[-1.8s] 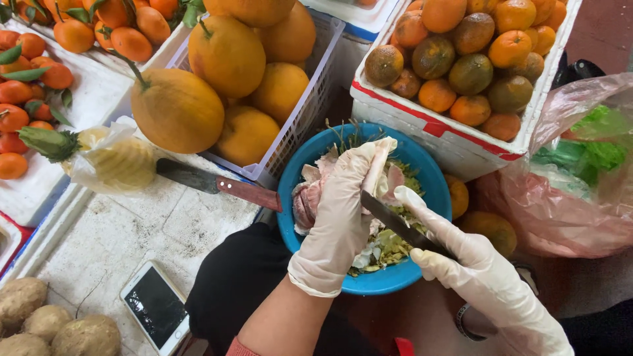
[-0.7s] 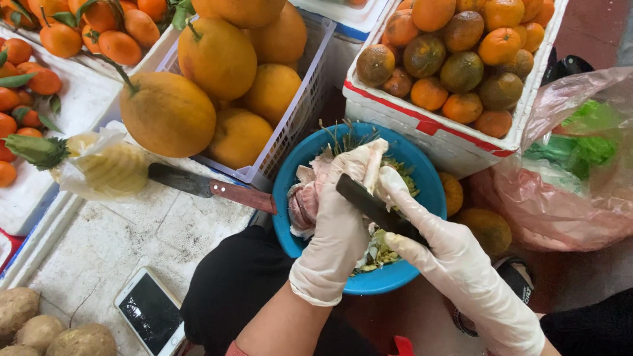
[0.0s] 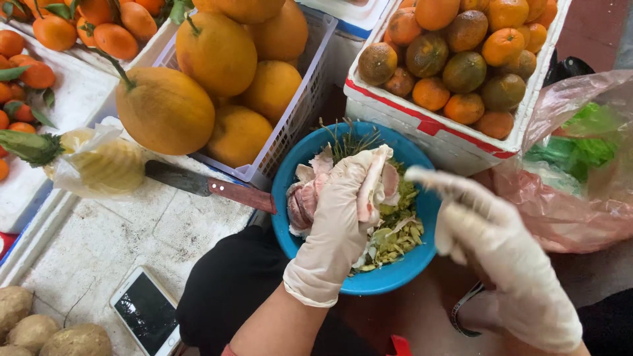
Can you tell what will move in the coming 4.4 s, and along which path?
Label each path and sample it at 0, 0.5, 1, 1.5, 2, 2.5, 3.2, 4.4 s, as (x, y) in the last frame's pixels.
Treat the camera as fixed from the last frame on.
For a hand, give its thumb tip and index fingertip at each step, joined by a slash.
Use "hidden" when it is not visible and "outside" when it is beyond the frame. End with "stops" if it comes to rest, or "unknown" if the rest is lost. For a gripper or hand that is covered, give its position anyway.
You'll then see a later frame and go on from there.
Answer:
small knife with dark blade and brown wooden handle: (465, 242) (417, 229) (399, 203) (451, 180) (408, 218) (400, 209) (406, 206) (440, 164)
pink pomelo segment: (371, 184) (376, 178) (381, 186) (381, 191) (374, 179) (373, 181) (372, 183) (383, 196)
left hand: (372, 159)/(385, 150) (377, 163)/(385, 157) (377, 162)/(381, 160) (381, 159)/(396, 156) (380, 150)/(378, 185) (380, 150)/(386, 172) (374, 149)/(366, 176) (388, 165)/(396, 162)
right hand: (440, 204)/(417, 172) (399, 241)/(402, 180) (402, 220)/(393, 181) (466, 173)/(451, 137) (403, 238)/(412, 177) (396, 233)/(404, 171) (411, 229)/(404, 172) (448, 173)/(431, 144)

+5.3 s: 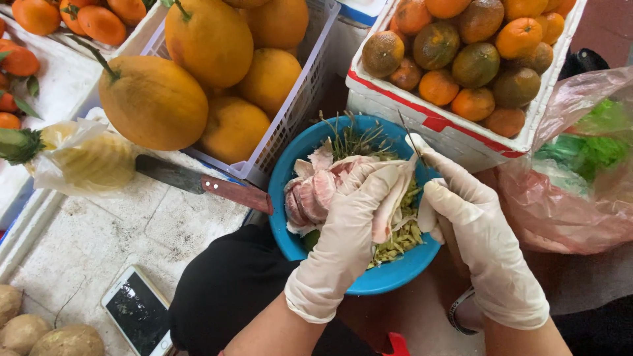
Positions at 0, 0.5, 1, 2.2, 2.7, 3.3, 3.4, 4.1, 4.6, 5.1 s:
small knife with dark blade and brown wooden handle: (435, 198) (407, 219) (421, 240) stops
pink pomelo segment: (391, 198) (369, 177) (373, 173) (389, 188) (389, 189) (401, 183) (404, 181) (402, 180) (395, 182) (384, 171)
left hand: (393, 168)/(400, 164) (377, 139)/(375, 141) (373, 147)/(373, 142) (396, 157)/(394, 163) (402, 158)/(394, 171) (427, 176)/(418, 174) (426, 176)/(418, 173) (412, 168)/(414, 147) (401, 170)/(402, 141) (386, 159)/(381, 141)
right hand: (429, 186)/(417, 145) (395, 213)/(411, 189) (419, 195)/(423, 207) (403, 179)/(401, 177) (398, 189)/(398, 186) (411, 185)/(410, 181) (416, 184)/(414, 179) (421, 170)/(414, 160) (410, 176)/(406, 179) (382, 195)/(385, 200)

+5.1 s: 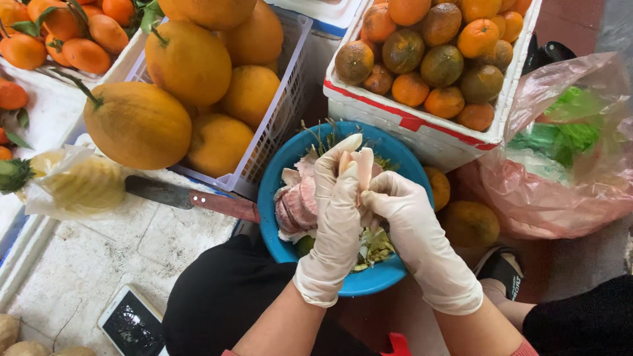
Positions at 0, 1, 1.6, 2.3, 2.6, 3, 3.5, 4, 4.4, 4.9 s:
pink pomelo segment: (358, 172) (359, 178) (367, 194) (357, 192) (360, 186) (372, 183) (382, 187) (383, 186) (386, 188) (386, 190)
left hand: (355, 161)/(351, 144) (352, 144)/(352, 147) (369, 159)/(369, 169) (365, 159)/(361, 163) (363, 156)/(352, 159) (360, 158)/(349, 160) (377, 164)/(380, 153) (376, 164)/(375, 154) (394, 170)/(384, 156) (387, 174)/(383, 158)
right hand: (361, 196)/(364, 200) (376, 186)/(375, 182) (395, 158)/(392, 151) (402, 193)/(403, 187) (384, 239)/(374, 200) (393, 192)/(396, 168) (407, 169)/(410, 149) (400, 176)/(398, 163) (408, 175)/(404, 161) (411, 184)/(406, 174)

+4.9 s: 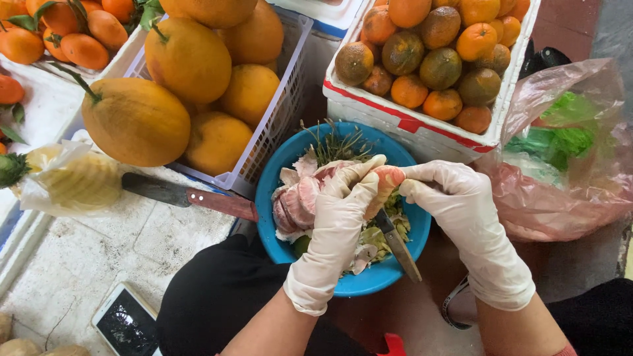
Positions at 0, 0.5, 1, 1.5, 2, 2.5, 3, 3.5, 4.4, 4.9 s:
pink pomelo segment: (383, 188) (387, 192) (397, 187) (384, 193) (379, 183) (361, 193) (356, 181) (360, 183) (350, 185) (348, 187)
left hand: (383, 172)/(380, 157) (377, 174)/(381, 162) (397, 180)/(395, 175) (396, 177)/(393, 182) (393, 177)/(394, 168) (354, 161)/(362, 158) (344, 152)/(341, 157) (366, 153)/(360, 163) (357, 145)/(358, 160) (341, 150)/(354, 154)
right hand: (407, 182)/(402, 172) (412, 184)/(403, 174) (410, 195)/(404, 185) (406, 179)/(398, 172) (390, 193)/(390, 183) (388, 196)/(390, 194) (349, 206)/(349, 201) (372, 202)/(378, 191) (391, 208)/(389, 198) (373, 217)/(372, 191)

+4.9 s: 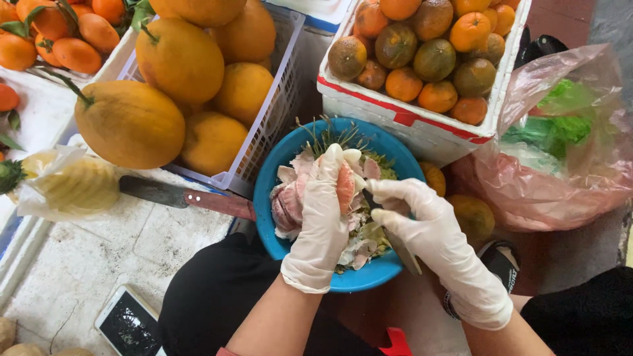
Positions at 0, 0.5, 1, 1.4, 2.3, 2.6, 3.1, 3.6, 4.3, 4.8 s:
pink pomelo segment: (344, 186) (346, 188) (336, 178) (362, 177) (370, 192) (370, 192) (367, 191) (366, 186) (385, 186) (390, 181)
left hand: (336, 149)/(350, 153) (337, 149)/(353, 159) (309, 147)/(345, 146) (356, 158)/(359, 153) (376, 166)/(367, 166) (369, 168)/(366, 170) (361, 169)/(359, 170) (361, 164)/(355, 166) (384, 179)/(376, 163) (388, 190)/(381, 166)
right hand: (370, 216)/(369, 190) (361, 199)/(350, 198) (371, 244)/(381, 242) (377, 212)/(379, 205) (377, 193)/(384, 185) (381, 197)/(385, 187) (383, 194)/(384, 185) (381, 198)/(384, 195) (388, 183)/(394, 177) (388, 183)/(393, 172)

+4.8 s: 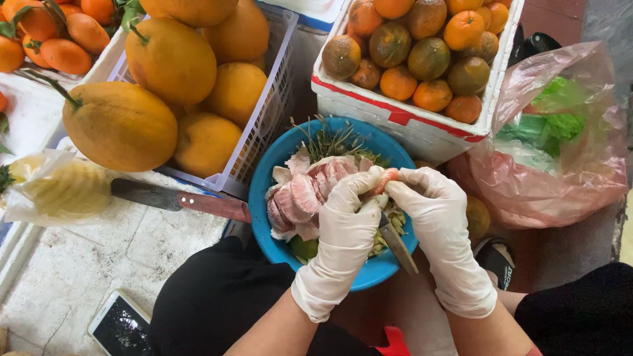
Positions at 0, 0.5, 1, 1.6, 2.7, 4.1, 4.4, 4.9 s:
pink pomelo segment: (386, 183) (386, 186) (383, 187) (384, 197) (382, 193) (393, 190) stops
left hand: (384, 192)/(377, 168) (393, 197)/(385, 176) (392, 197)/(387, 171) (380, 183)/(373, 164) (383, 186)/(369, 159) (400, 187)/(385, 156) stops
right hand: (384, 185)/(389, 174) (393, 189)/(392, 177) (392, 189)/(387, 176) (404, 185)/(397, 176) (403, 185)/(402, 180) (403, 197)/(401, 187) (404, 196)/(402, 188) (407, 193)/(404, 186)

